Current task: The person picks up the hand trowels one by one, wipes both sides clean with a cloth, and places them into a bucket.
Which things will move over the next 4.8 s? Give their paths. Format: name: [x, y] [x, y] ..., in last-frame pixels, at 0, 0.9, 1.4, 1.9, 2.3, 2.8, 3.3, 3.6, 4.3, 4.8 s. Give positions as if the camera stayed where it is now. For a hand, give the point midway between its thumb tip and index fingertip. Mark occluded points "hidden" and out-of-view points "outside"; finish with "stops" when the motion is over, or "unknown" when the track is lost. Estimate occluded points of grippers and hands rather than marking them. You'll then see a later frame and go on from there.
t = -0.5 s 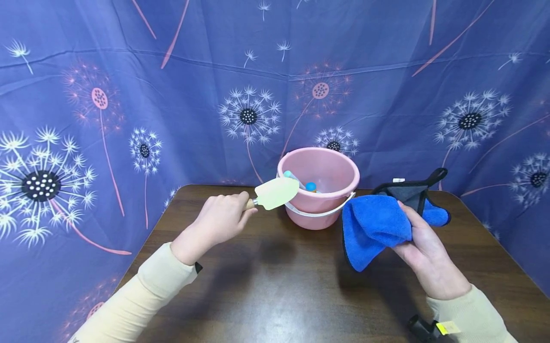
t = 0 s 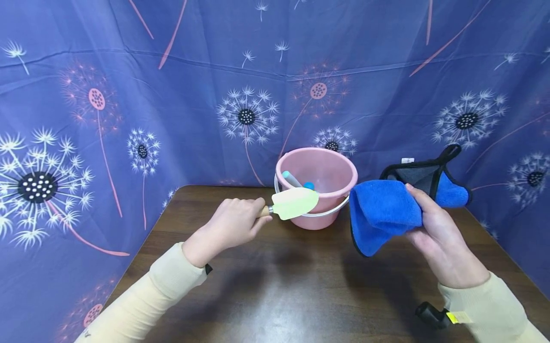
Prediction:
light green hand trowel with wooden handle: [289, 205] [312, 230] [318, 233] [317, 242] [305, 239] [291, 235] [305, 235] [307, 236] [305, 235] [302, 237]
blue and gray cloth with black trim: [400, 203] [408, 187] [373, 190] [328, 219] [314, 237] [317, 239] [340, 241] [350, 241] [359, 227] [337, 235]
left hand: [268, 219] [289, 240] [297, 242] [300, 243] [292, 239] [293, 241] [290, 244] [286, 244] [283, 245] [292, 245]
right hand: [415, 187] [413, 165] [370, 181] [333, 216] [317, 239] [319, 243] [337, 247] [348, 246] [359, 227] [334, 232]

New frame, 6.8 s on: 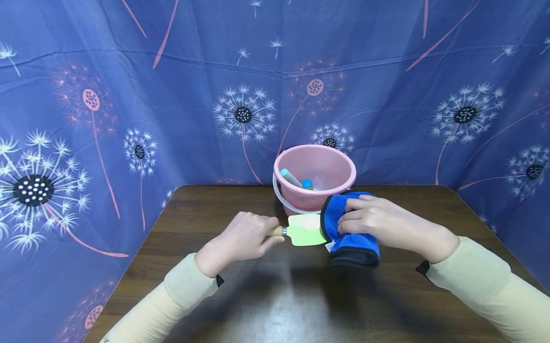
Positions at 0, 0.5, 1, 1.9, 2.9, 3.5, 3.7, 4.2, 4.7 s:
light green hand trowel with wooden handle: [301, 230] [300, 228] [302, 229] [291, 230] [304, 234] [301, 226] [298, 222] [296, 214] [297, 206]
blue and gray cloth with black trim: [350, 232] [358, 228] [347, 226] [325, 235] [343, 235] [359, 238] [366, 235] [389, 216] [388, 213]
left hand: [279, 239] [276, 239] [282, 239] [294, 240] [285, 241] [276, 237] [273, 234] [269, 226] [271, 221]
right hand: [346, 240] [356, 234] [344, 229] [323, 244] [340, 249] [357, 240] [365, 234] [393, 206] [396, 197]

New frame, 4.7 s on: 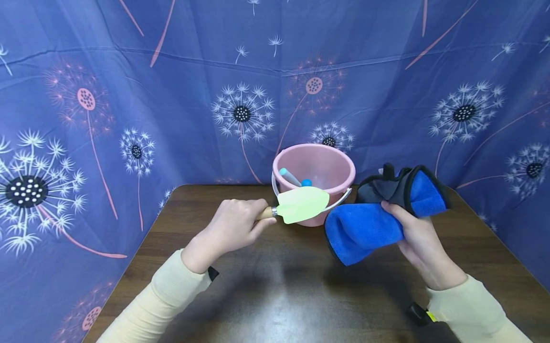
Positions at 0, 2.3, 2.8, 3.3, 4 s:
light green hand trowel with wooden handle: [297, 206] [334, 216] [327, 220] [319, 221] [321, 212]
blue and gray cloth with black trim: [388, 212] hidden [368, 216] [362, 220] [355, 226]
left hand: [271, 222] [312, 229] [303, 233] [293, 235] [296, 226]

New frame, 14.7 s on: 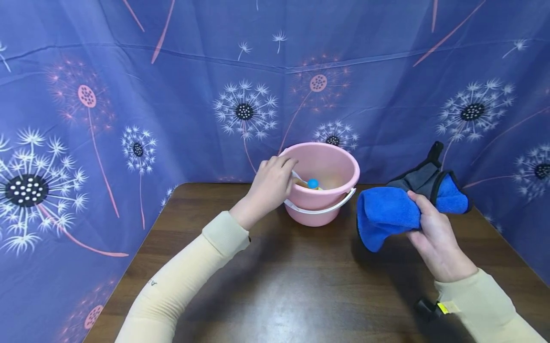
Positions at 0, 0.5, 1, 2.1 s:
blue and gray cloth with black trim: hidden [429, 192] [413, 195] hidden
left hand: [299, 167] [274, 187] [266, 208] unknown

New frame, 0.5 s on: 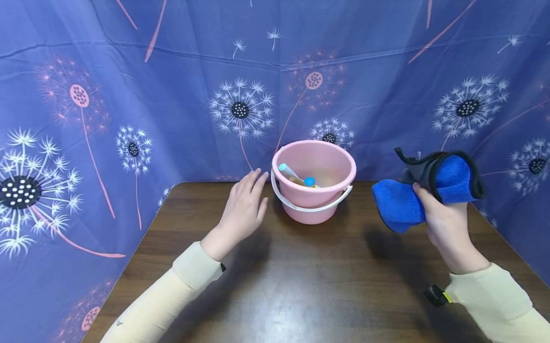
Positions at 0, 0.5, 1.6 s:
blue and gray cloth with black trim: [425, 189] [408, 192] hidden
left hand: [271, 186] [262, 207] unknown
right hand: [430, 175] [415, 189] unknown

